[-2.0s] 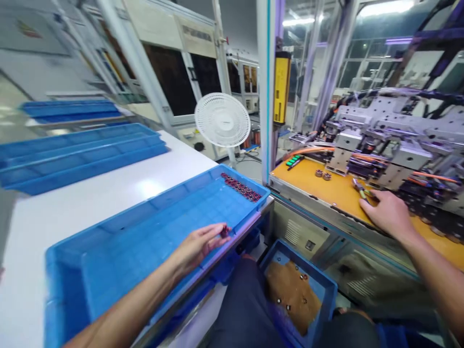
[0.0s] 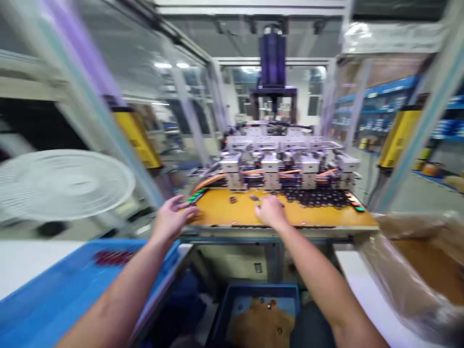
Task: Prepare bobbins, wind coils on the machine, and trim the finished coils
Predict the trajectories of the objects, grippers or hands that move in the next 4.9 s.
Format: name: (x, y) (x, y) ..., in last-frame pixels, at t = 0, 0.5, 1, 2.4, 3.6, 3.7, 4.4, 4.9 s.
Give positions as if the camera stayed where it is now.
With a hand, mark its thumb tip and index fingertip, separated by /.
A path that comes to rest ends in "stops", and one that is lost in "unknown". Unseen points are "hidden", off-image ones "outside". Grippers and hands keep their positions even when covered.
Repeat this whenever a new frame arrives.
small copper-wound stator coil: hidden (182, 325) (192, 325) outside outside outside outside outside
left hand: (201, 207)/(192, 197) (178, 338)/(158, 296) (171, 345)/(154, 304) outside/(199, 344) outside outside outside outside
right hand: (253, 207)/(258, 203) (217, 268)/(203, 256) outside outside outside outside outside outside

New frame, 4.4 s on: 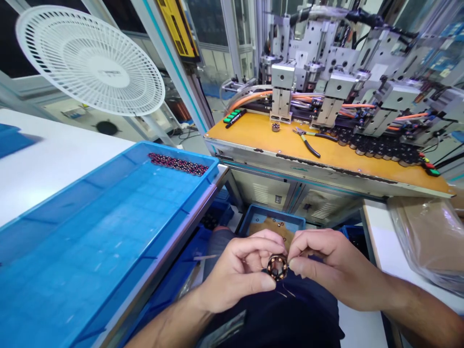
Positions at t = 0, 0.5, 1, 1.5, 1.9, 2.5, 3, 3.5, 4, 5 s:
small copper-wound stator coil: (277, 267) (273, 273) (276, 272) (282, 262) (283, 254) (278, 262) (281, 278) (276, 265) (275, 252) (277, 243)
left hand: (277, 289)/(285, 255) (275, 303)/(284, 270) (272, 298)/(287, 266) (284, 294)/(287, 242) (278, 287)/(276, 263) (274, 278)/(279, 262) (270, 275)/(287, 267) (250, 264)/(271, 248) (264, 272)/(252, 256) (280, 258)/(274, 242)
right hand: (287, 261)/(292, 277) (298, 281)/(292, 275) (291, 278)/(285, 276) (299, 263)/(293, 270) (301, 255)/(295, 264) (296, 266)/(291, 275) (297, 268)/(290, 278) (296, 262)/(285, 272) (297, 244)/(291, 252) (285, 251)/(290, 261)

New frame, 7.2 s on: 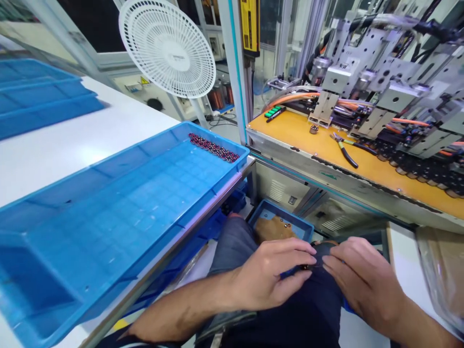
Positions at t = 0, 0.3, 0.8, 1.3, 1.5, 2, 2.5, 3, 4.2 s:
green and black cutting pliers: (344, 150) (344, 150) (344, 150) (344, 157) (352, 179) (315, 266) (313, 264) (324, 266) (315, 268)
small copper-wound stator coil: (304, 266) (300, 265) (295, 239) (280, 215) (284, 217) (290, 220) (289, 223) (290, 231) (287, 232)
left hand: (308, 274)/(321, 269) (302, 271)/(317, 267) (291, 248)/(303, 248) (277, 225)/(286, 223) (280, 226)/(291, 224) (283, 231)/(296, 226) (284, 233)/(295, 228) (283, 244)/(277, 234) (280, 245)/(280, 236)
right hand: (335, 272)/(320, 266) (327, 271)/(316, 265) (338, 184)/(340, 177) (339, 166)/(349, 155) (354, 195)/(355, 171) (316, 303)/(322, 254) (308, 290)/(308, 248) (326, 299)/(324, 251) (312, 296)/(308, 253)

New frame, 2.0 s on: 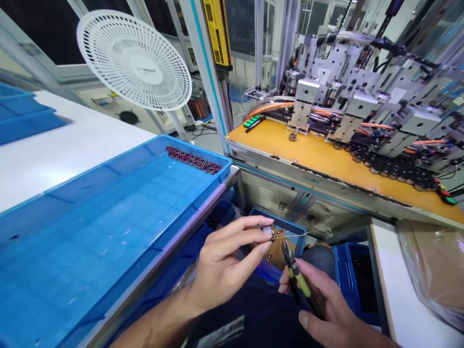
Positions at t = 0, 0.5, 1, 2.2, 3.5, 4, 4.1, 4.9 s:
green and black cutting pliers: (298, 276) (295, 276) (305, 277) (298, 280) hidden (327, 153) (325, 153) (320, 152)
small copper-wound stator coil: (269, 233) (268, 236) (268, 245) (266, 246) (146, 159) (161, 152) (160, 152) hidden
left hand: (263, 245)/(273, 239) (264, 247)/(272, 241) (264, 258)/(252, 251) (261, 260)/(256, 252) (158, 153)/(155, 152) (168, 147)/(162, 145) (167, 146)/(161, 144) (302, 126)/(298, 122)
right hand: (301, 316)/(302, 265) (292, 304)/(287, 260) (309, 311)/(304, 261) (297, 310)/(288, 264) unknown

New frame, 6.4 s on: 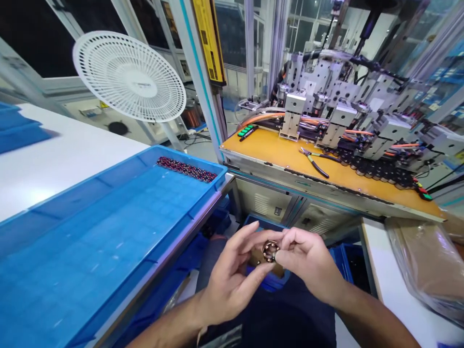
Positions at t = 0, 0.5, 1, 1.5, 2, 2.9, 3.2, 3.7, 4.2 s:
small copper-wound stator coil: (270, 251) (276, 257) (281, 265) (284, 274) (289, 287) (285, 288) (283, 291) (281, 290) (282, 285)
left hand: (269, 266)/(258, 223) (278, 268)/(269, 226) (288, 285)/(292, 258) (290, 290)/(295, 264) (293, 305)/(300, 273) (293, 311)/(298, 272) (295, 322)/(299, 277) (287, 322)/(293, 286) (290, 316)/(295, 280)
right hand: (276, 255)/(283, 257) (288, 261)/(291, 266) (291, 260)/(298, 274) (297, 279)/(307, 278) (292, 268)/(298, 275) (298, 279)/(303, 294) (298, 284)/(303, 300) (308, 291)/(299, 281) (302, 288)/(296, 290)

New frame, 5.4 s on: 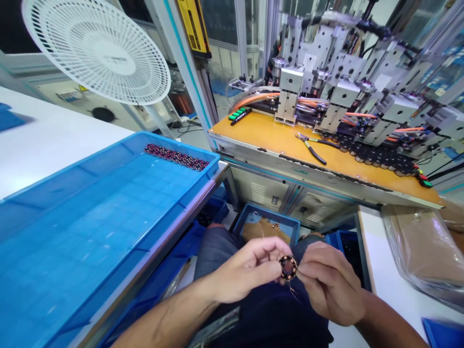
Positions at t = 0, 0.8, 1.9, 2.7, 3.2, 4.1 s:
small copper-wound stator coil: (287, 267) (287, 256) (285, 247) (287, 252) (282, 248) (290, 247)
left hand: (282, 272)/(290, 262) (287, 273)/(281, 245) (286, 269)/(285, 255) (291, 275)/(275, 262) (284, 265)/(278, 251) (294, 267)/(295, 239)
right hand: (305, 269)/(298, 276) (296, 254)/(292, 261) (308, 259)/(302, 264) (308, 257)/(304, 264) (291, 258)/(294, 268) (296, 253)/(297, 250)

